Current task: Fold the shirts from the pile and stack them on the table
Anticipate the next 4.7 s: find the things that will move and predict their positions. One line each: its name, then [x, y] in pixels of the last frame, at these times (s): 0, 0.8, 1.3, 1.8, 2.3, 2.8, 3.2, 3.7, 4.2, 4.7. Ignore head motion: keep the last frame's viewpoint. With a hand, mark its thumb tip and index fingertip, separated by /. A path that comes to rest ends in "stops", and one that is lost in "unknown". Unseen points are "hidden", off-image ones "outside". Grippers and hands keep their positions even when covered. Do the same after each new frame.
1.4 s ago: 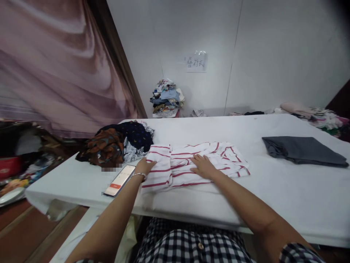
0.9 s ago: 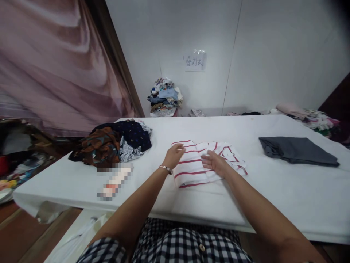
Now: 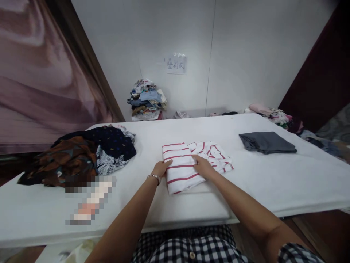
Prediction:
white shirt with red stripes: [193, 165] [190, 164] [190, 165] [202, 154] [191, 161] [188, 165] [185, 159] [179, 143] [177, 168] [178, 168]
left hand: [174, 161]/[171, 163] [169, 165]/[165, 164] [167, 161]/[160, 160] [183, 148]/[174, 144] [162, 146]/[155, 144] [186, 152]/[187, 141] [187, 144]/[186, 143] [167, 151]/[164, 156] [166, 163]/[164, 171] [167, 172]/[161, 168]
right hand: [197, 166]/[191, 156] [170, 200]/[172, 173] [207, 182]/[204, 175] [188, 182]/[192, 159] [202, 182]/[200, 171] [199, 175]/[200, 175] [198, 169]/[201, 170] [207, 162]/[204, 162] [202, 164]/[202, 156] [201, 169]/[205, 156]

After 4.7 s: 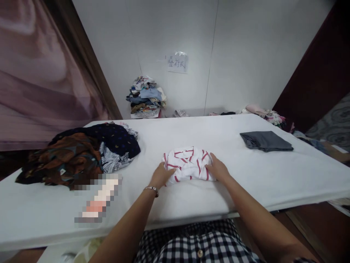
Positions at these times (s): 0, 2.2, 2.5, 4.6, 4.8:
white shirt with red stripes: [188, 164] [270, 135] [271, 139] stops
navy shirt with blue and yellow dots: [112, 139] [112, 139] [112, 139] [199, 154] [195, 159]
left hand: [174, 169]/[167, 165] [192, 179]/[190, 181] [170, 166]/[169, 165] [162, 166]/[162, 165] [165, 179]/[164, 174]
right hand: [207, 166]/[210, 154] [253, 146]/[252, 145] [225, 158]/[222, 156] [249, 147]/[243, 146] [249, 147]/[256, 139]

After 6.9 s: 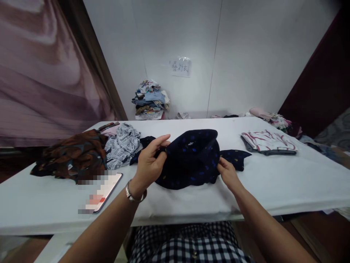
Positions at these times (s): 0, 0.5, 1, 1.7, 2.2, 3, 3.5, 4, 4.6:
navy shirt with blue and yellow dots: [190, 159] [185, 168] [192, 151] [197, 134] [200, 121] [193, 161] [193, 160] [192, 161] [188, 163]
left hand: [165, 151]/[167, 136] [169, 151]/[170, 140] [157, 153]/[160, 149] unknown
right hand: [213, 163]/[210, 162] [198, 172]/[198, 163] [239, 141]/[230, 127] unknown

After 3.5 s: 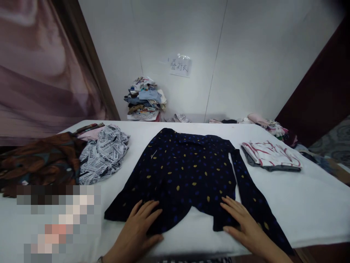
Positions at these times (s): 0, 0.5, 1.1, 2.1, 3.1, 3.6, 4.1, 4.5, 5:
navy shirt with blue and yellow dots: [189, 177] [187, 179] [182, 176] [189, 171] [178, 175] [175, 176] [200, 174] [196, 179] [190, 184]
left hand: [156, 231]/[163, 212] [145, 210]/[144, 213] [141, 156]/[137, 161] [206, 228]/[209, 208] unknown

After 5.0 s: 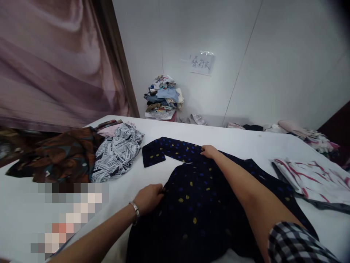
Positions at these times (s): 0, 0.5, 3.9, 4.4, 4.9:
navy shirt with blue and yellow dots: [202, 201] [194, 175] [182, 168] [186, 171] [204, 177]
left hand: [160, 192]/[159, 194] [166, 142]/[165, 140] unknown
right hand: [202, 153]/[203, 150] [218, 137]/[218, 133] [240, 205]/[242, 187] [253, 188]/[261, 197] unknown

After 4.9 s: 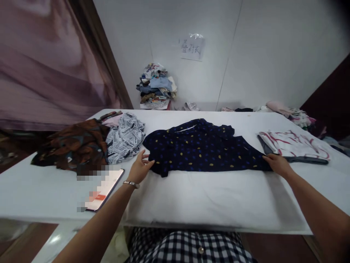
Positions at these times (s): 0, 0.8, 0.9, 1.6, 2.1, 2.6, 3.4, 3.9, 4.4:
navy shirt with blue and yellow dots: [202, 150] [207, 151] [207, 156] [210, 149] [208, 156] [206, 156] [195, 156] [192, 158] [186, 158]
left hand: [153, 160]/[145, 151] [144, 164]/[145, 166] [149, 170]/[148, 173] [133, 168]/[134, 150] [134, 180]/[133, 175] [137, 171]/[136, 173] [158, 160]/[157, 160] [157, 164]/[155, 164] [160, 163]/[157, 164]

